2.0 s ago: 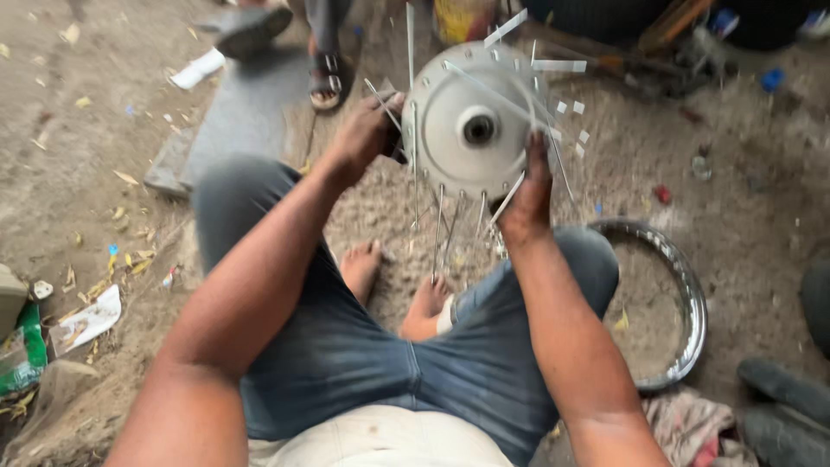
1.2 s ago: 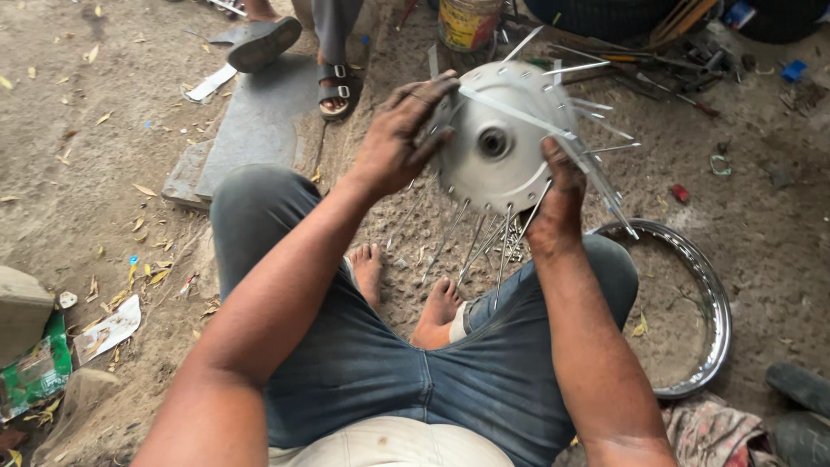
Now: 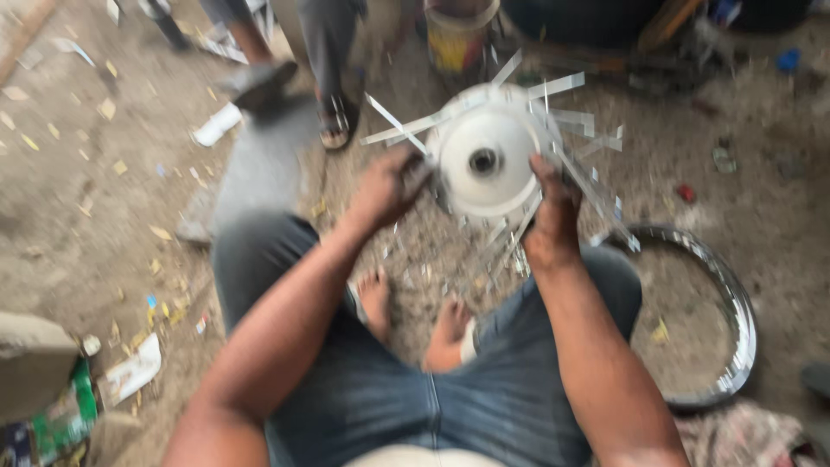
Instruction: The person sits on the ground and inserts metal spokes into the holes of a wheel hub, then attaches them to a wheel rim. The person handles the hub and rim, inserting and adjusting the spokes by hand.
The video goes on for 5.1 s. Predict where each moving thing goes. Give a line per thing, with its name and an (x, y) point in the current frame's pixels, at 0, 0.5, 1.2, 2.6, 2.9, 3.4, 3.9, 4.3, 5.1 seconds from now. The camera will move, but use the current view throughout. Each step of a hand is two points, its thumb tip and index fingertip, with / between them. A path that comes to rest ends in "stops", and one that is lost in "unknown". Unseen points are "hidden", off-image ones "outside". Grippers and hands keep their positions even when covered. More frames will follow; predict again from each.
silver wheel hub with spokes: (493, 153) (500, 144) (495, 150) (490, 149) (495, 149) (484, 163) (442, 146) (424, 155) (440, 171)
thin metal spoke: hidden hidden hidden hidden hidden hidden (497, 215) (521, 171) hidden
left hand: (434, 160)/(422, 150) (433, 181)/(439, 159) (410, 174)/(410, 165) (442, 149)/(445, 167) (434, 133)/(454, 139) (437, 131)/(448, 131) (385, 126)/(398, 122) (372, 132)/(388, 128) (397, 144)/(400, 143)
right hand: (538, 152)/(537, 135) (548, 150)/(542, 139) (544, 153)/(538, 138) (547, 152)/(528, 135) (549, 154)/(529, 138) (517, 183)/(498, 174) (510, 212)/(512, 203) (544, 172)/(545, 175) (486, 192)/(494, 167)

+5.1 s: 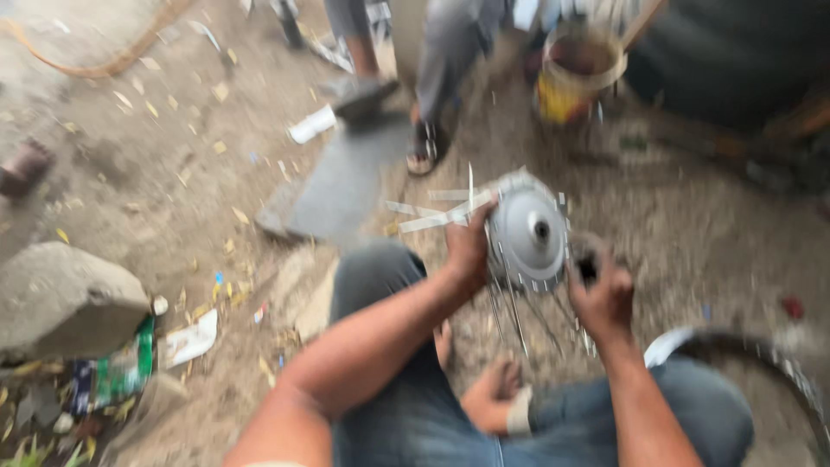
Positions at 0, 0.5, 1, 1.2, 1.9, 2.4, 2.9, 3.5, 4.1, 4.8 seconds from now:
silver wheel hub with spokes: (527, 233) (525, 236) (534, 234) (542, 242) (549, 238) (553, 234) (535, 244) (535, 245) (545, 253) (540, 256)
left hand: (490, 200)/(490, 198) (488, 200)/(493, 208) (489, 199)/(484, 214) (496, 204)/(505, 210) (508, 216)/(519, 218) (504, 213)/(515, 210) (504, 214)/(516, 218) (506, 219)/(504, 220) (521, 225)/(517, 226) (516, 228)/(513, 232)
right hand: (570, 263)/(584, 240) (570, 267)/(578, 268) (561, 294)/(558, 286) (565, 290)/(560, 281) (578, 291)/(564, 279) (579, 278)/(580, 265) (590, 282)/(592, 271) (589, 294)/(596, 288) (585, 286)/(585, 270) (585, 288)/(591, 273)

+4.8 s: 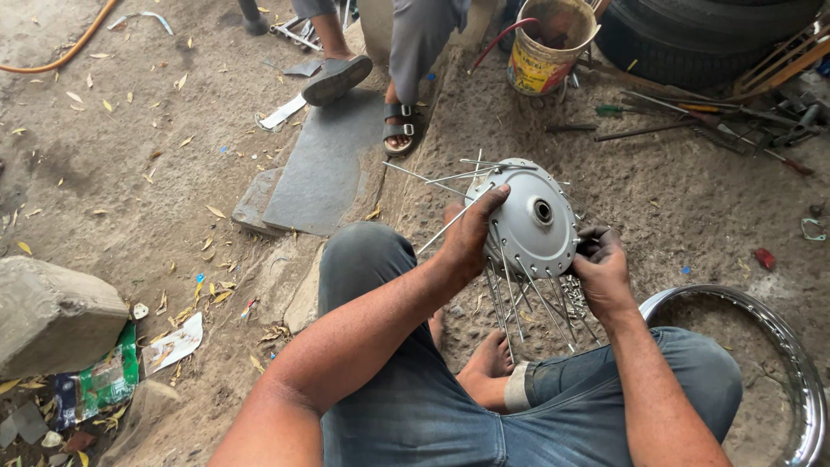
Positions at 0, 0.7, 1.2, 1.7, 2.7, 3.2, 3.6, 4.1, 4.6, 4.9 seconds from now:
silver wheel hub with spokes: (527, 218) (523, 220) (524, 218) (522, 225) (526, 221) (527, 228) (521, 227) (533, 231) (545, 233) (534, 236)
thin metal spoke: hidden hidden hidden hidden hidden (628, 230) (577, 229) hidden hidden hidden
right hand: (571, 248)/(576, 233) (636, 231)/(643, 232) (554, 257)/(558, 245) (567, 264)/(573, 254) (576, 247)/(580, 226) (638, 227)/(672, 221) (581, 231)/(593, 216) (583, 238)/(556, 247) (601, 230)/(582, 219) (602, 236)/(572, 226)

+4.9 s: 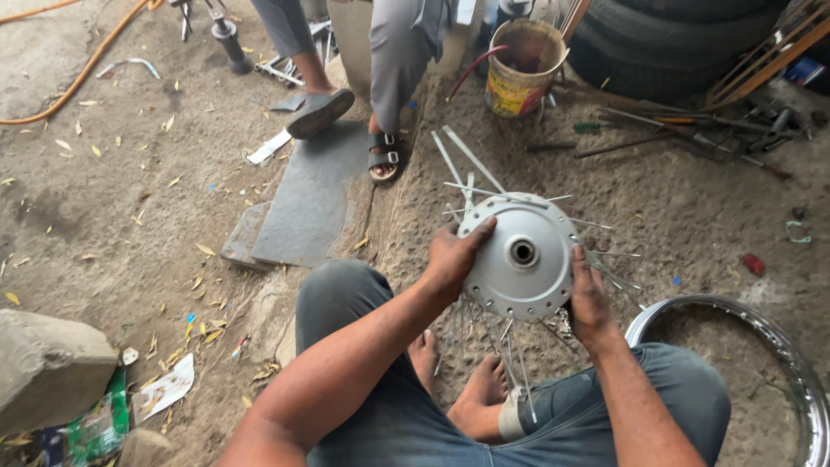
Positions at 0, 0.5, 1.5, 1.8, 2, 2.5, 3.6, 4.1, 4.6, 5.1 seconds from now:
silver wheel hub with spokes: (519, 254) (497, 247) (503, 256) (498, 255) (494, 257) (506, 258) (499, 260) stops
left hand: (491, 220)/(481, 224) (459, 216)/(454, 229) (466, 223)/(456, 239) (466, 224)/(450, 243) (468, 225)/(451, 242) (475, 229)/(458, 238) (472, 229)/(453, 239) (472, 229)/(460, 234) (478, 225)/(461, 236) (481, 226)/(456, 243)
right hand: (585, 249)/(556, 242) (541, 271)/(540, 256) (556, 260)/(550, 249) (579, 262)/(576, 260) (636, 256)/(632, 261) (568, 249)/(552, 256) (557, 262)/(554, 249) (554, 269)/(553, 258) (550, 253)/(552, 243) (572, 275)/(578, 264)

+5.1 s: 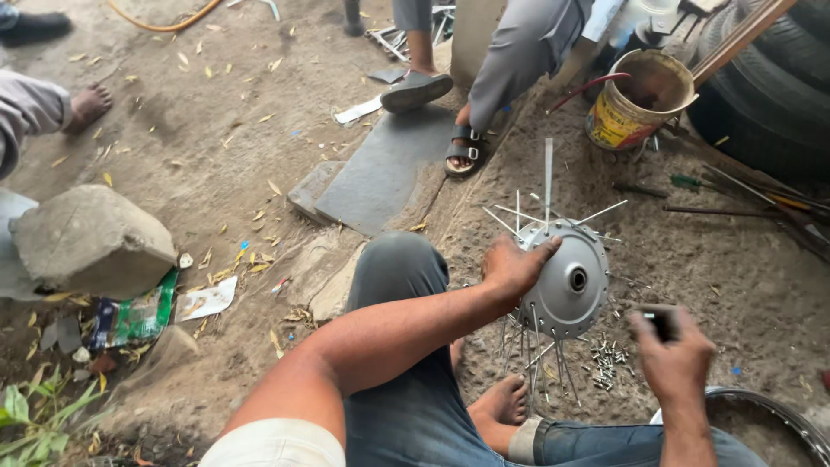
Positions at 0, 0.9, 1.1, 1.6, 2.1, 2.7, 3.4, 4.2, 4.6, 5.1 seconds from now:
silver wheel hub with spokes: (563, 279) (566, 297) (564, 293) (570, 294) (561, 287) (561, 269) (568, 282) (563, 272) (574, 272) (571, 283)
thin metal spoke: hidden (678, 299) (644, 298) hidden hidden hidden hidden hidden hidden hidden
left hand: (555, 241)/(521, 251) (565, 257)/(534, 256) (559, 253)/(527, 255) (568, 253)/(532, 255) (550, 247)/(516, 248) (526, 227)/(539, 234) (548, 234)/(542, 244) (535, 226)/(530, 233) (540, 225)/(536, 234) (548, 237)/(541, 249)
right hand: (636, 318)/(646, 308) (668, 289)/(668, 286) (645, 288)/(659, 274) (636, 284)/(650, 267) (604, 290)/(598, 293) (631, 299)/(633, 289) (614, 304)/(615, 289) (637, 325)/(639, 318) (695, 295)/(700, 298) (626, 287)/(622, 299)

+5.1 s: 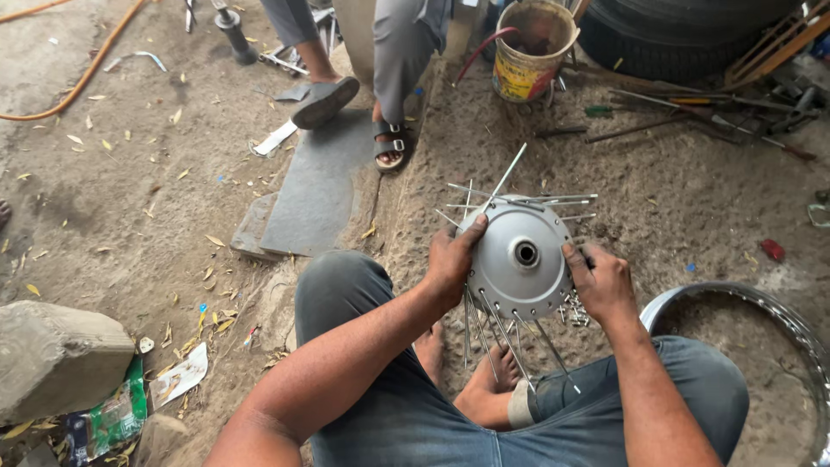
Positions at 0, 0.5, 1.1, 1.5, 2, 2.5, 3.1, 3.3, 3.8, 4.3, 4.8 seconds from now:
silver wheel hub with spokes: (517, 257) (541, 248) (599, 215) (523, 217) (506, 230) (505, 235) (502, 242) (501, 240) (508, 240) (508, 242) (494, 246)
left hand: (482, 220)/(482, 232) (514, 204)/(491, 196) (539, 237)/(535, 240) (481, 205)/(480, 201) (469, 209)/(466, 217) (474, 209)/(470, 218) (472, 215)/(462, 229) (469, 212)/(467, 227) (474, 208)/(471, 215) (473, 213)/(469, 227) (467, 209)/(465, 220)
right hand: (566, 247)/(569, 259) (576, 245)/(570, 234) (650, 221)/(626, 203) (579, 222)/(549, 206) (592, 233)/(578, 247) (575, 253)/(626, 226) (529, 296)/(579, 216) (555, 270)/(562, 247) (556, 270)/(558, 257) (560, 265)/(562, 247) (591, 242)/(595, 242)

